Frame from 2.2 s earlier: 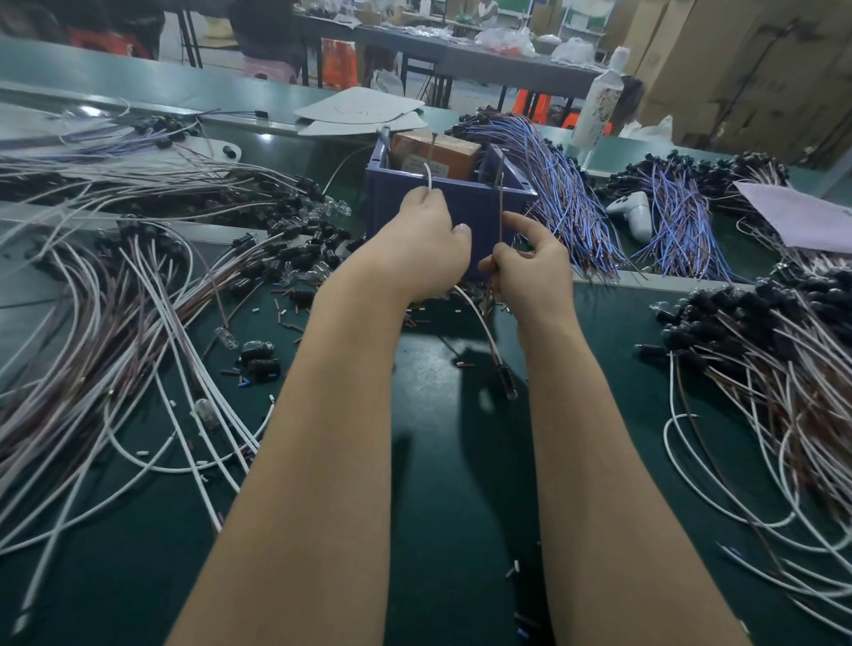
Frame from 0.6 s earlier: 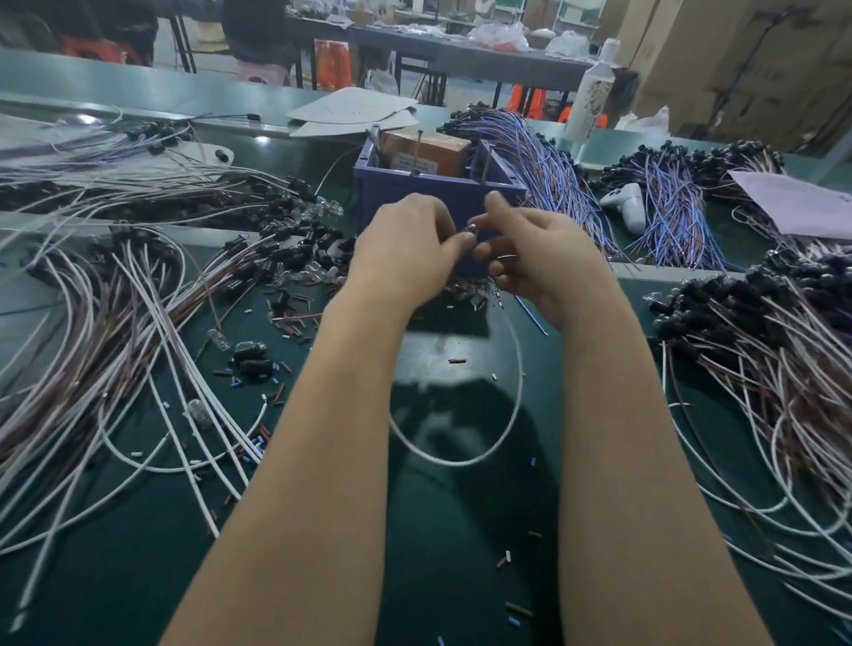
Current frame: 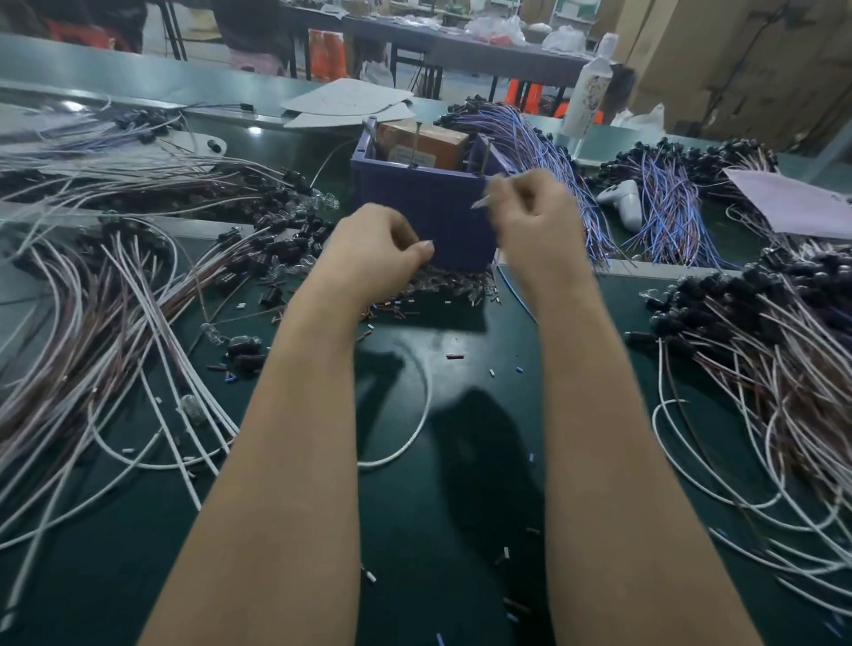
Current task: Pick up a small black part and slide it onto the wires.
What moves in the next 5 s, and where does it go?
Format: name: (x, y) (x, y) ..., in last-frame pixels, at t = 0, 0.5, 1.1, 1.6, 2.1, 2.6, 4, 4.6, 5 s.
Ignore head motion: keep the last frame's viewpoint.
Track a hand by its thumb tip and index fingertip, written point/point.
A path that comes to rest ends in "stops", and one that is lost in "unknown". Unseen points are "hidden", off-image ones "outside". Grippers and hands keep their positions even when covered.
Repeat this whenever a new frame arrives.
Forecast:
white and brown wire pair with black socket: (418, 426) (417, 341) (428, 331) (391, 348) (379, 347) (392, 351) (438, 341) (436, 338) (441, 365)
small clear bulb: hidden hidden hidden hidden hidden hidden (463, 196) (443, 201) hidden
left hand: (436, 238)/(427, 254) (434, 207)/(430, 182) (423, 213)/(435, 185) (404, 160)/(391, 144) (416, 192)/(405, 173) (417, 204)/(412, 183) (421, 222)/(433, 198) (433, 217)/(438, 201) (445, 218)/(450, 200)
right hand: (496, 177)/(493, 197) (465, 259)/(442, 255) (437, 200)/(438, 191) (422, 290)/(394, 271) (383, 286)/(387, 279) (417, 302)/(406, 294) (454, 207)/(429, 185) (449, 196)/(454, 190) (458, 196)/(462, 193)

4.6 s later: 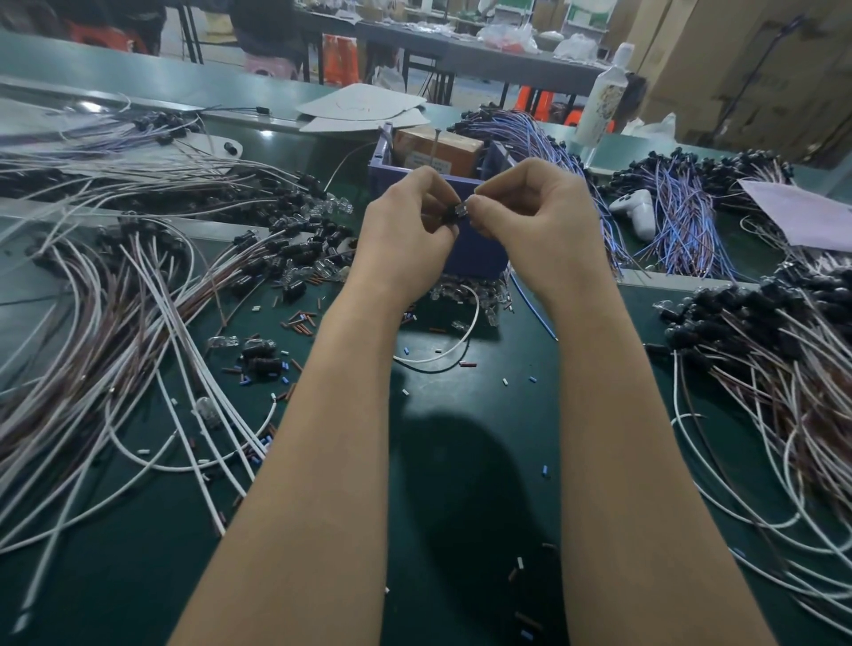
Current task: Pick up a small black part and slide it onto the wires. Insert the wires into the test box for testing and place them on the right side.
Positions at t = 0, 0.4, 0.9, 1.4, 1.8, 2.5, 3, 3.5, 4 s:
white and brown wire pair with black socket: (453, 346) (457, 373) (458, 403) (464, 398) (455, 397) (436, 238) (477, 311) (457, 284) (458, 297)
small clear bulb: (463, 209) hidden hidden hidden hidden hidden (431, 432) (453, 510) (438, 453)
left hand: (452, 225)/(458, 209) (465, 226)/(469, 208) (466, 221)/(470, 212) (474, 225)/(477, 209) (469, 227)/(466, 220) (396, 157)/(426, 171) (483, 261)/(482, 299) (330, 142)/(375, 171) (422, 209)/(438, 233)
right hand: (470, 204)/(475, 199) (478, 205)/(482, 202) (478, 211)/(481, 213) (479, 213)/(475, 218) (482, 209)/(470, 221) (478, 281)/(470, 292) (471, 219)/(451, 250) (451, 279)/(441, 310) (465, 274)/(455, 288)

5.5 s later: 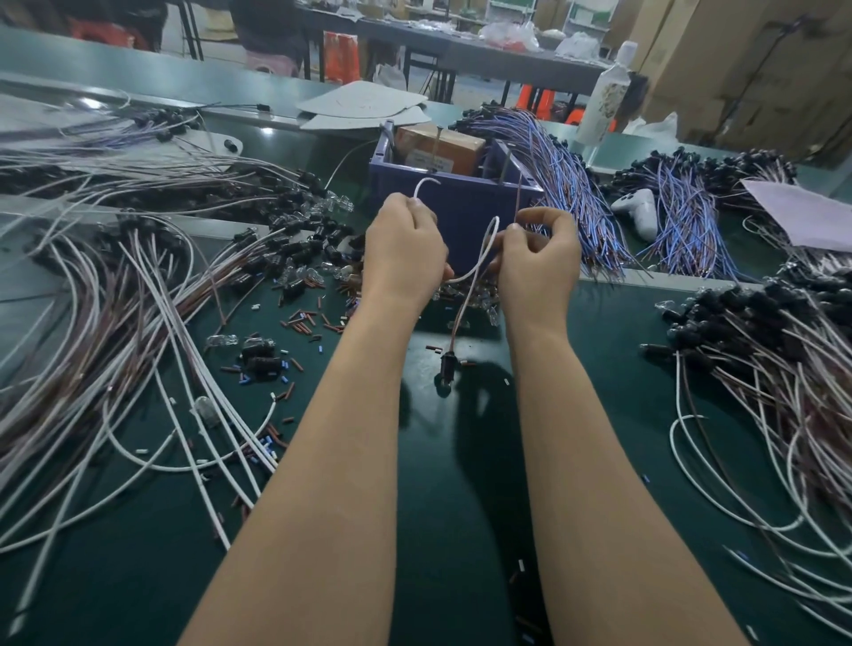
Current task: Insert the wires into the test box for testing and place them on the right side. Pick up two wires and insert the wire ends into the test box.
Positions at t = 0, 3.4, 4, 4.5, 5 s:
white and brown wire pair with black socket: (479, 264) (833, 337) hidden hidden hidden
white and brown wire pair with black socket and bulb: hidden hidden hidden (193, 269) (297, 251)
left hand: (408, 194)/(429, 221) (796, 267)/(819, 276) (162, 197)/(167, 191) (80, 227)/(95, 222) (291, 189)/(311, 180)
right hand: (514, 232)/(519, 219) (782, 337)/(799, 346) (226, 292)/(222, 293) (229, 256)/(234, 259) (302, 286)/(308, 302)

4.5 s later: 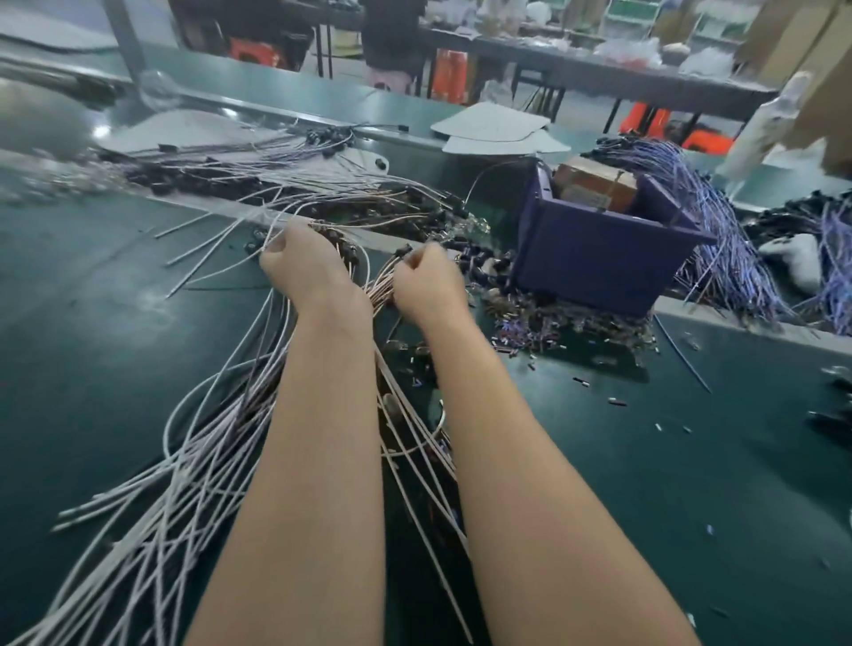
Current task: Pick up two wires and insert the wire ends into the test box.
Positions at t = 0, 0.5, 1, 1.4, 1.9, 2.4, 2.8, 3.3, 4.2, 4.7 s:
white and brown wire pair with black socket and bulb: (373, 277) (474, 273) (721, 282) (667, 282) (669, 276) (683, 348) (731, 392) (721, 402) (580, 361) (576, 398)
left hand: (303, 235)/(312, 232) (470, 216)/(496, 211) (699, 267)/(697, 300) (637, 268)/(643, 297) (646, 265)/(651, 291) (657, 281)/(649, 305) (642, 274)/(639, 283) (608, 248)/(626, 264) (660, 246)/(660, 262) (596, 251)/(611, 258)
right hand: (402, 269)/(402, 271) (479, 306)/(482, 322) (843, 243)/(812, 246) (722, 264)/(709, 281) (692, 261)/(688, 271) (653, 281)/(636, 299) (670, 289)/(660, 304) (663, 286)/(655, 317) (673, 255)/(669, 262) (670, 277)/(659, 268)

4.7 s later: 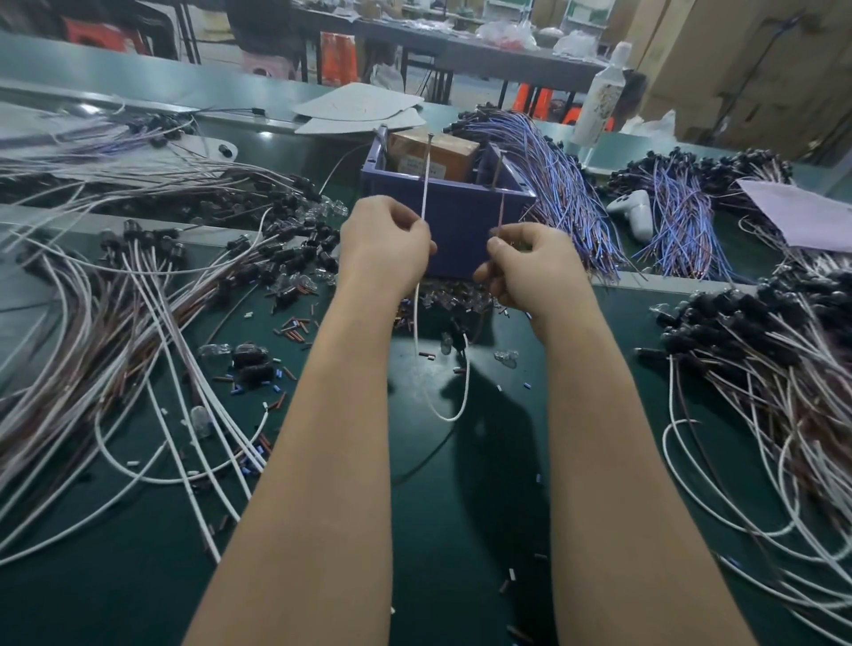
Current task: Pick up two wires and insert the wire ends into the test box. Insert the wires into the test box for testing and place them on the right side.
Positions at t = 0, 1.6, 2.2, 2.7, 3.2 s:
white and brown wire pair with black socket and bulb: (423, 373) (445, 340) (461, 308) outside outside
left hand: (416, 220)/(430, 226) (394, 223)/(404, 212) (473, 276)/(471, 305) outside (847, 356)/outside
right hand: (494, 240)/(486, 232) (501, 231)/(480, 230) (475, 266)/(479, 274) outside outside

